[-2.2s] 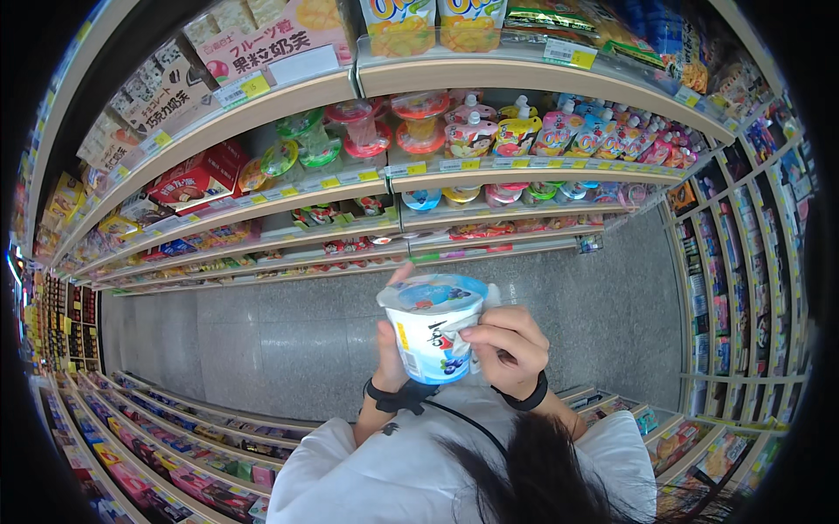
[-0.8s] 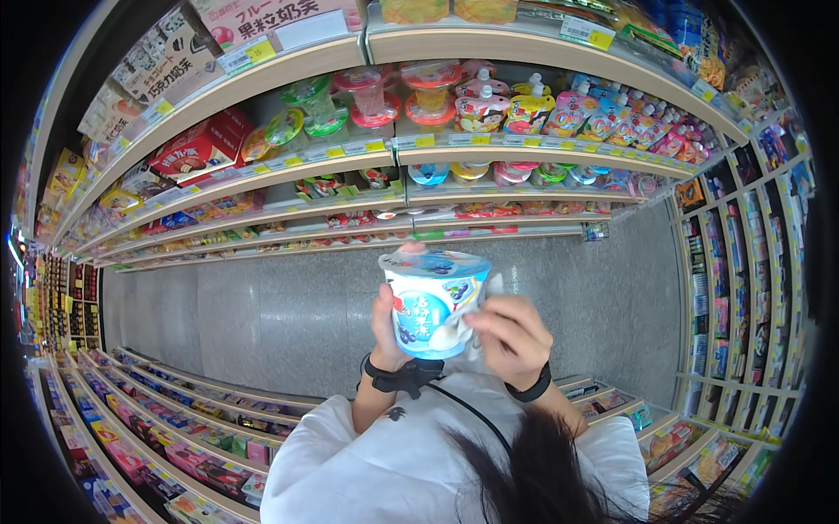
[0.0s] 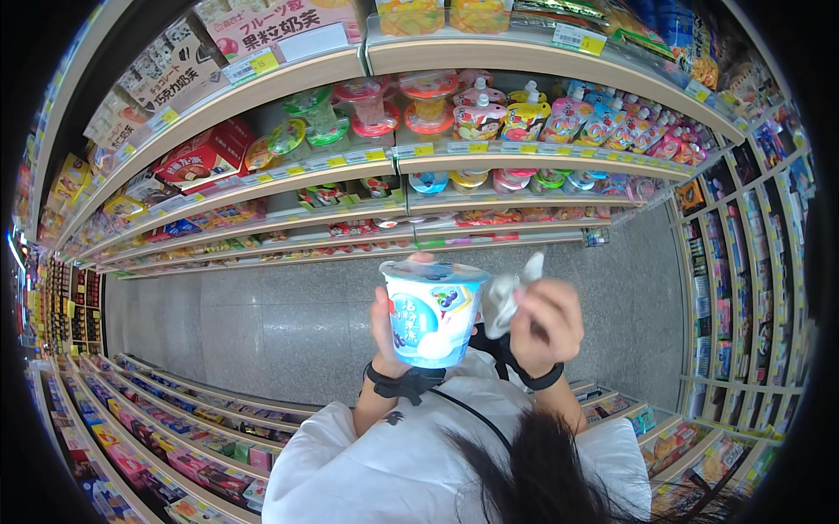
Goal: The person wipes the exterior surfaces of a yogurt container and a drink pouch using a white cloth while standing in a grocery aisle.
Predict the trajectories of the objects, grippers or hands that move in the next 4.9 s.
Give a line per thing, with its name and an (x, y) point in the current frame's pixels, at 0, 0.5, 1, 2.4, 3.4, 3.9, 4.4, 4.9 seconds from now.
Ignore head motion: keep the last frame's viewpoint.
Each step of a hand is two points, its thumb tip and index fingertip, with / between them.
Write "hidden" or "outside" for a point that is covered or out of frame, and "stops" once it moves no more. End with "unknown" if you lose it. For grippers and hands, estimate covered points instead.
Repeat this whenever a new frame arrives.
blue and white yogurt cup: (431, 313) (432, 310) (420, 309) (429, 291) (440, 308) (434, 314) (449, 300) (441, 310)
white cloth: (506, 297) (490, 292) (461, 319) (463, 289) (482, 305) (485, 298) (489, 302) (487, 319)
left hand: (363, 286)/(425, 256) (370, 284)/(428, 253) (361, 282)/(415, 252) (418, 317)/(400, 249) (410, 329)/(413, 251) (391, 338)/(418, 257) (406, 301)/(413, 241) (390, 302)/(425, 250)
right hand: (512, 292)/(517, 282) (479, 301)/(477, 290) (459, 329)/(453, 326) (468, 295)/(465, 283) (483, 318)/(482, 313) (484, 311)/(487, 302) (484, 322)/(485, 314) (486, 311)/(485, 303)

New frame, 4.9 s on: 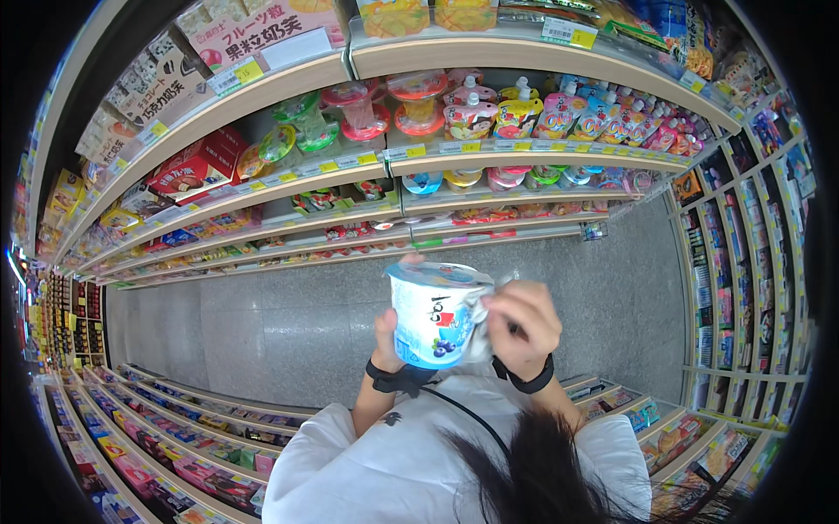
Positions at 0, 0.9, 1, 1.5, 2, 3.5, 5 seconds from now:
white cloth: (482, 322) (481, 320) (474, 327) (477, 325) (474, 328) (487, 307) (460, 325)
left hand: (385, 309)/(420, 254) (394, 308)/(424, 247) (395, 307)/(431, 249) (399, 312)/(415, 256) (383, 314)/(423, 271) (404, 322)/(429, 264) (371, 289)/(418, 259)
right hand: (482, 314)/(480, 308) (481, 320)/(484, 312) (476, 325)/(478, 318) (452, 360)/(446, 353) (464, 350)/(461, 344) (486, 314)/(483, 314) (456, 346)/(450, 342)

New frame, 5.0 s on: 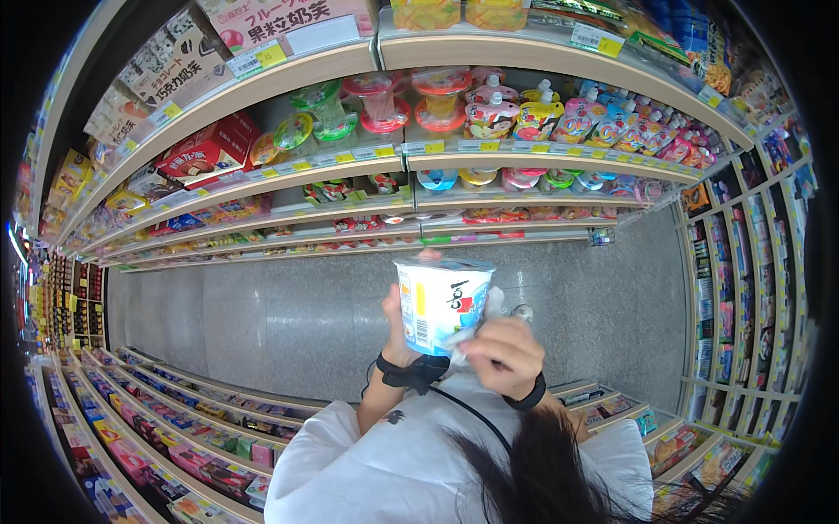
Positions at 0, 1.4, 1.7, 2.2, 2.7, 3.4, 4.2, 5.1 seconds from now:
blue and white yogurt cup: (442, 305) (455, 314) (453, 317) (440, 318) (433, 315) (461, 305) (443, 285) (473, 304)
white cloth: (476, 325) (500, 330) (498, 310) (496, 302) (481, 326) (502, 282) (501, 305) (560, 315)
left hand: (386, 285)/(433, 256) (407, 297)/(460, 262) (401, 301)/(457, 265) (375, 302)/(448, 266) (371, 297)/(443, 265) (434, 329)/(424, 269) (424, 320)/(414, 257) (455, 333)/(455, 252)
right hand: (470, 346)/(466, 342) (484, 352)/(471, 355) (499, 312)/(500, 309) (494, 302)/(497, 300) (485, 316)/(484, 308) (500, 282)/(502, 268) (499, 295)/(507, 282) (508, 358)/(502, 349)

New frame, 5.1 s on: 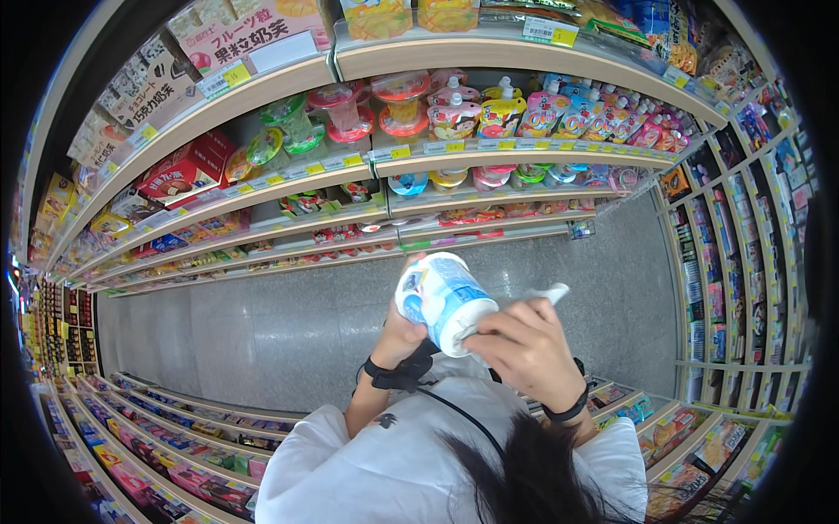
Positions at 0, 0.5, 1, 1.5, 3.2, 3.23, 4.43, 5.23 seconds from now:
blue and white yogurt cup: (444, 301) (433, 288) (398, 283) (446, 298) (410, 189) (411, 190) (409, 183) (409, 183)
white cloth: (531, 305) (479, 321) (454, 331) hidden (434, 233) (432, 237) (462, 328) (422, 337)
left hand: (426, 330)/(425, 251) (425, 314)/(407, 246) (407, 321)/(380, 246) (437, 337)/(441, 269) (404, 202)/(393, 185) (404, 204)/(392, 186) (454, 316)/(446, 289) (380, 347)/(381, 325)
right hand: (482, 352)/(474, 343) (485, 313)/(481, 305) (475, 323)/(457, 311) (460, 322)/(467, 274) (427, 191)/(430, 182) (429, 194)/(432, 183) (465, 336)/(477, 287) (462, 304)/(444, 319)

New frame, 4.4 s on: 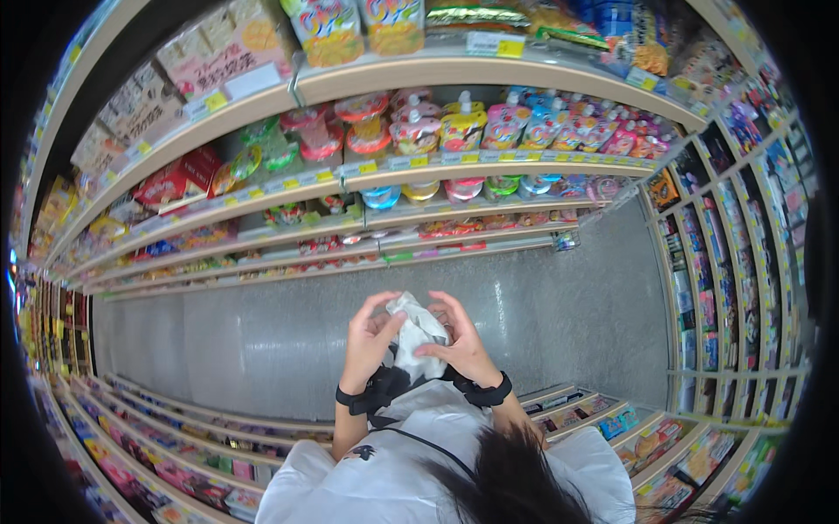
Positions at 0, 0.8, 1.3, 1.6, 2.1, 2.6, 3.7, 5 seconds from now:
white cloth: (417, 337) (382, 345) (278, 330) (262, 328) (258, 316) (238, 334) (254, 313) (351, 286)
left hand: (409, 325)/(401, 300) (344, 353)/(344, 333) (272, 352)/(264, 324) (250, 337)/(244, 315) (245, 315)/(239, 294) (212, 324)/(198, 316) (245, 343)/(238, 320) (300, 279)/(302, 268)
right hand: (420, 344)/(431, 298) (419, 314)/(403, 329) (280, 334)/(282, 318) (292, 331)/(290, 314) (267, 325)/(271, 306) (277, 335)/(260, 336) (279, 327)/(258, 285) (353, 282)/(355, 267)

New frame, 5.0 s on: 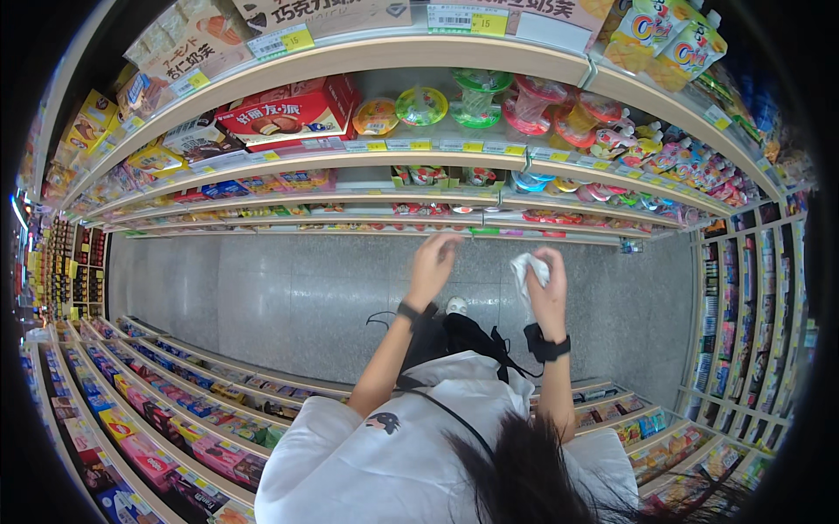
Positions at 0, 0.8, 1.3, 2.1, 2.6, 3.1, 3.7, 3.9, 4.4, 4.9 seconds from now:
white cloth: (527, 272) (490, 197) (543, 268) (568, 262) (510, 281) (525, 324) (512, 305) (515, 328) (525, 276) (540, 323)
green Hello Kitty drink pouch: (480, 176) (499, 218) (515, 256) (506, 278) (502, 272) (503, 275) (495, 281) (494, 286) (501, 286) (495, 280)
left hand: (450, 250)/(457, 238) (466, 184)/(464, 179) (500, 268)/(495, 252) (487, 288)/(512, 267) (463, 274)/(504, 258) (474, 276)/(501, 259) (465, 288)/(490, 272) (464, 289)/(492, 271) (482, 293)/(499, 275) (469, 284)/(493, 272)
right hand: (530, 268)/(536, 253) (492, 188)/(494, 184) (535, 255)/(536, 255) (561, 271)/(593, 229) (519, 307)/(495, 284) (529, 338)/(521, 329) (516, 328)/(497, 312) (517, 343)/(508, 346) (523, 296)/(520, 260) (543, 319)/(536, 300)

